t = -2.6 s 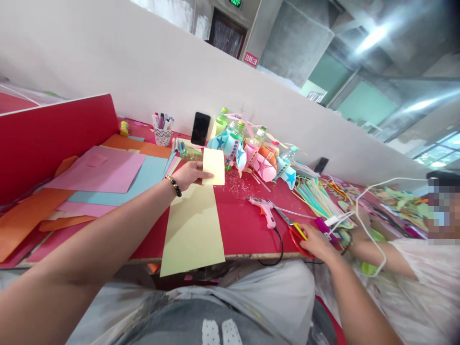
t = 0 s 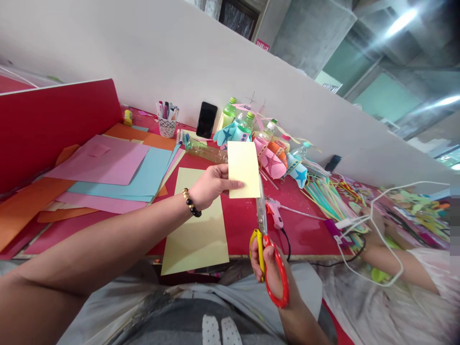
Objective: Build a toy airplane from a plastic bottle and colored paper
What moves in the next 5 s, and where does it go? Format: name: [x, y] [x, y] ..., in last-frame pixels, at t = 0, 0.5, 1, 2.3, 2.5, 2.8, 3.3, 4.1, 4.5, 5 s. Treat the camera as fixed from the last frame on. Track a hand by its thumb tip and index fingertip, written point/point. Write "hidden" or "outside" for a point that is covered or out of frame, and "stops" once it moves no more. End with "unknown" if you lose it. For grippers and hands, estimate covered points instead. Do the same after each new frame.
red and yellow scissors: [263, 232] [262, 230] [266, 228] [264, 225] [267, 224] [269, 222] [268, 223] [266, 229] [292, 216] [290, 201]
small folded yellow paper: [243, 170] [243, 172] [247, 172] [249, 179] [250, 179] [252, 181] [252, 181] [245, 173] [250, 181] [251, 192]
left hand: [248, 187]/[247, 174] [248, 188]/[247, 174] [250, 191]/[251, 177] [251, 195]/[253, 183] [252, 198]/[253, 187] [254, 201]/[253, 189] [254, 201]/[255, 190] [249, 189]/[248, 176] [254, 199]/[253, 184] [254, 203]/[256, 193]
right hand: [268, 244]/[252, 252] [265, 243]/[253, 256] [272, 240]/[255, 249] [272, 238]/[253, 247] [273, 236]/[254, 242] [272, 231]/[256, 239] [271, 233]/[255, 238] [267, 242]/[254, 248] [274, 232]/[274, 230] [260, 214]/[271, 212]

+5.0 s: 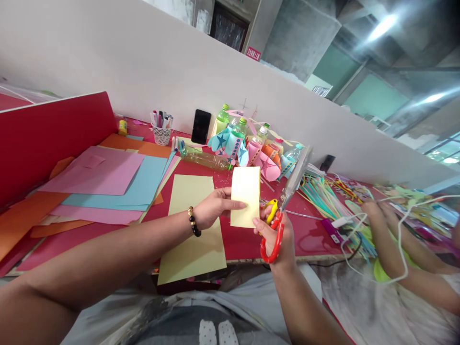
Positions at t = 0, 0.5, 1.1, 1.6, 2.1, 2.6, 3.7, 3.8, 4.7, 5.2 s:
red and yellow scissors: [282, 203] [273, 215] [266, 219] [263, 262] [261, 253] [259, 246] stops
small folded yellow paper: [245, 196] [235, 207] [232, 204] [230, 198] [233, 208] [234, 211] [233, 207] [233, 206] [236, 214] [236, 214]
left hand: [248, 207]/[250, 197] [238, 189]/[238, 183] [238, 188]/[238, 182] [235, 181]/[234, 176] [240, 189]/[241, 182] [243, 193]/[243, 187] [240, 189]/[240, 181] [240, 187]/[240, 179] [245, 195]/[243, 189] [244, 196]/[242, 190]
right hand: [254, 217]/[265, 215] [247, 230]/[257, 225] [249, 235]/[254, 232] [277, 295]/[256, 283] [268, 274]/[251, 273] [258, 258]/[248, 261] [262, 258]/[250, 263] [262, 260]/[250, 265] [257, 254]/[247, 259] [257, 254]/[246, 262]

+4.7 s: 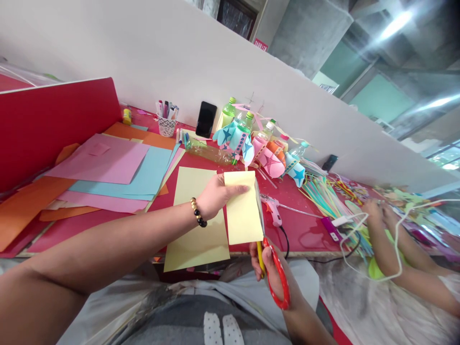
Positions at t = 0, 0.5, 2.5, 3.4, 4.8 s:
red and yellow scissors: [264, 238] [264, 238] [275, 220] [283, 188] [267, 199]
small folded yellow paper: [243, 207] [243, 207] [244, 217] [241, 232] [240, 225]
left hand: [253, 189]/[250, 183] [252, 189]/[249, 184] [255, 200]/[254, 195] [256, 205]/[247, 212] [245, 225]/[240, 218]
right hand: [262, 247]/[251, 251] [262, 246]/[250, 254] [269, 232]/[259, 237] [258, 206]/[265, 198] [254, 213]/[260, 206]

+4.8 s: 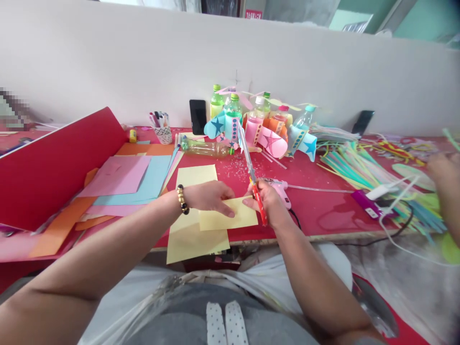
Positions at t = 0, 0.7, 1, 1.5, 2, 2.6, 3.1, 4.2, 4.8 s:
red and yellow scissors: [254, 183] [224, 204] [208, 214] [228, 207] [247, 195] [228, 213] stops
small folded yellow paper: [229, 215] [190, 168] [186, 176] [213, 190] [202, 192] [212, 190] [223, 196] [219, 199] [219, 199]
left hand: [233, 214]/[229, 207] [190, 156]/[194, 155] [187, 165]/[189, 165] [210, 181]/[212, 177] [192, 191]/[190, 186] [201, 190]/[196, 187] [211, 196]/[211, 191] [197, 198]/[197, 194] [197, 197]/[196, 193]
right hand: [242, 201]/[252, 192] [236, 218]/[232, 217] [232, 227]/[227, 227] [226, 223]/[233, 211] [240, 206]/[248, 201] [244, 195]/[238, 197] [243, 199]/[241, 201] [246, 205]/[241, 203] [246, 208]/[238, 202]

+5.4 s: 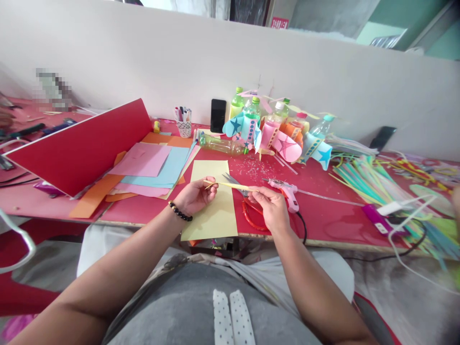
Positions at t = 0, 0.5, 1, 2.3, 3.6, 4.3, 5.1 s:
small folded yellow paper: [233, 186] [236, 182] [232, 183] [228, 184] [231, 182] [237, 177] [247, 193]
left hand: [212, 186]/[213, 180] [222, 186]/[221, 185] [238, 183]/[237, 182] [222, 171]/[225, 171] [229, 161]/[230, 164] [246, 180]/[245, 181] [256, 199]/[254, 202]
right hand: [253, 193]/[250, 188] [257, 189]/[255, 189] [253, 195]/[251, 190] [249, 197]/[247, 197] [240, 204]/[242, 204] [242, 200]/[243, 199] [255, 193]/[252, 198]

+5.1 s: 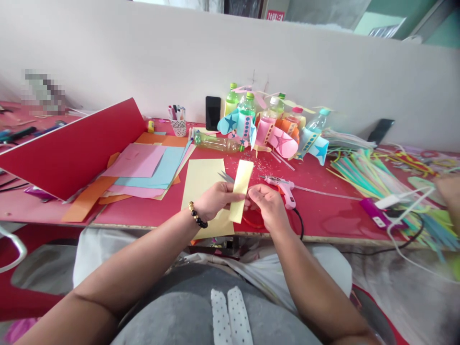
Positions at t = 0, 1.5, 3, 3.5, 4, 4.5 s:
red and yellow scissors: [244, 195] [256, 184] [245, 190] [245, 193] [244, 194] [241, 196]
small folded yellow paper: [241, 191] [209, 166] [222, 170] [219, 170] [215, 168] [207, 168]
left hand: [250, 197]/[249, 200] [214, 165]/[215, 170] [227, 168]/[228, 175] [226, 168]/[226, 177] [221, 170]/[219, 177] [214, 170]/[212, 177]
right hand: [249, 191]/[246, 196] [250, 192]/[251, 194] [247, 203]/[245, 211] [248, 202]/[247, 214] [248, 202]/[248, 217] [247, 204]/[249, 218]

